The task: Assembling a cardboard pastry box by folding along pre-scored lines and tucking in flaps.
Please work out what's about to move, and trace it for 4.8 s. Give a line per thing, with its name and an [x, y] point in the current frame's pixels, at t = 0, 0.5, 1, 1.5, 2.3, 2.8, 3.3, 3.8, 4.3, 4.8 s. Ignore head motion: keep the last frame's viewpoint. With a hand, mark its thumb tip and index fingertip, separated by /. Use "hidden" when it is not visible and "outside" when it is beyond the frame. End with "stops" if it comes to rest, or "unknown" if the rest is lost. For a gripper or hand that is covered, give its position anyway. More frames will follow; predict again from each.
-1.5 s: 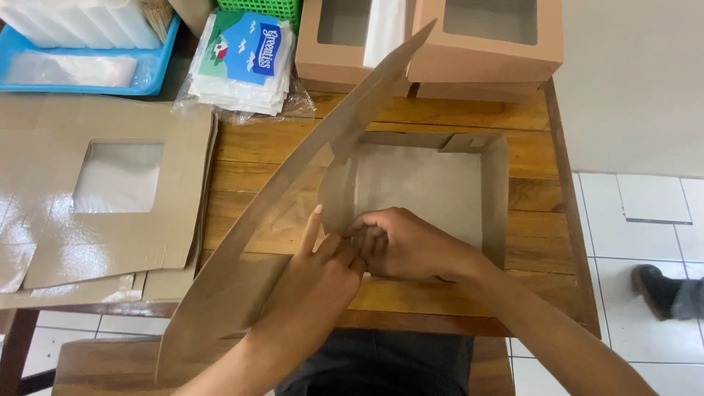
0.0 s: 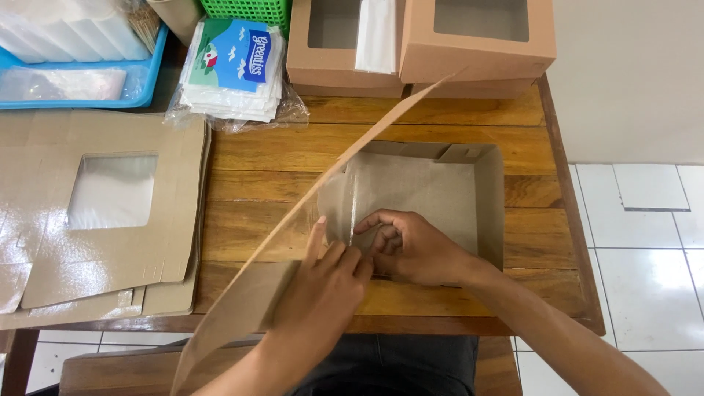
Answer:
left hand: [340, 285]/[356, 275] [338, 291]/[358, 278] [347, 289]/[359, 278] [327, 299]/[347, 262] [333, 302]/[351, 278] [343, 281]/[350, 262] [356, 253]/[347, 282] [339, 285]/[337, 295] [337, 283]/[334, 293] [349, 280]/[347, 283]
right hand: [364, 263]/[352, 238] [370, 265]/[352, 245] [388, 286]/[363, 239] [379, 277]/[367, 236] [368, 286]/[358, 233] [368, 279]/[367, 238] [361, 282]/[377, 229] [369, 278]/[376, 234] [368, 277]/[374, 230] [372, 289]/[367, 223]

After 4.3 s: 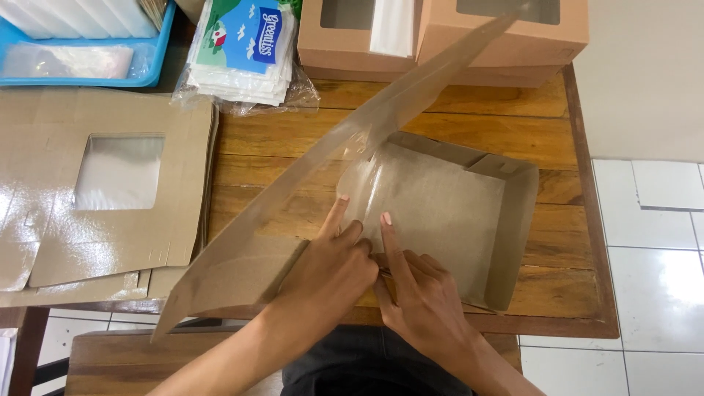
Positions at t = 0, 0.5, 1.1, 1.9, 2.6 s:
brown cardboard pastry box with window lid: [387, 205] [386, 204] [390, 204] [393, 201] [389, 167]
left hand: [346, 274]/[343, 284] [358, 271]/[357, 274] [351, 278]/[348, 281] [387, 317]/[386, 281] [303, 184]/[300, 145]
right hand: [378, 269]/[387, 222] [382, 281]/[380, 213] [385, 280]/[379, 209] [363, 265]/[372, 207] [445, 111]/[476, 85]

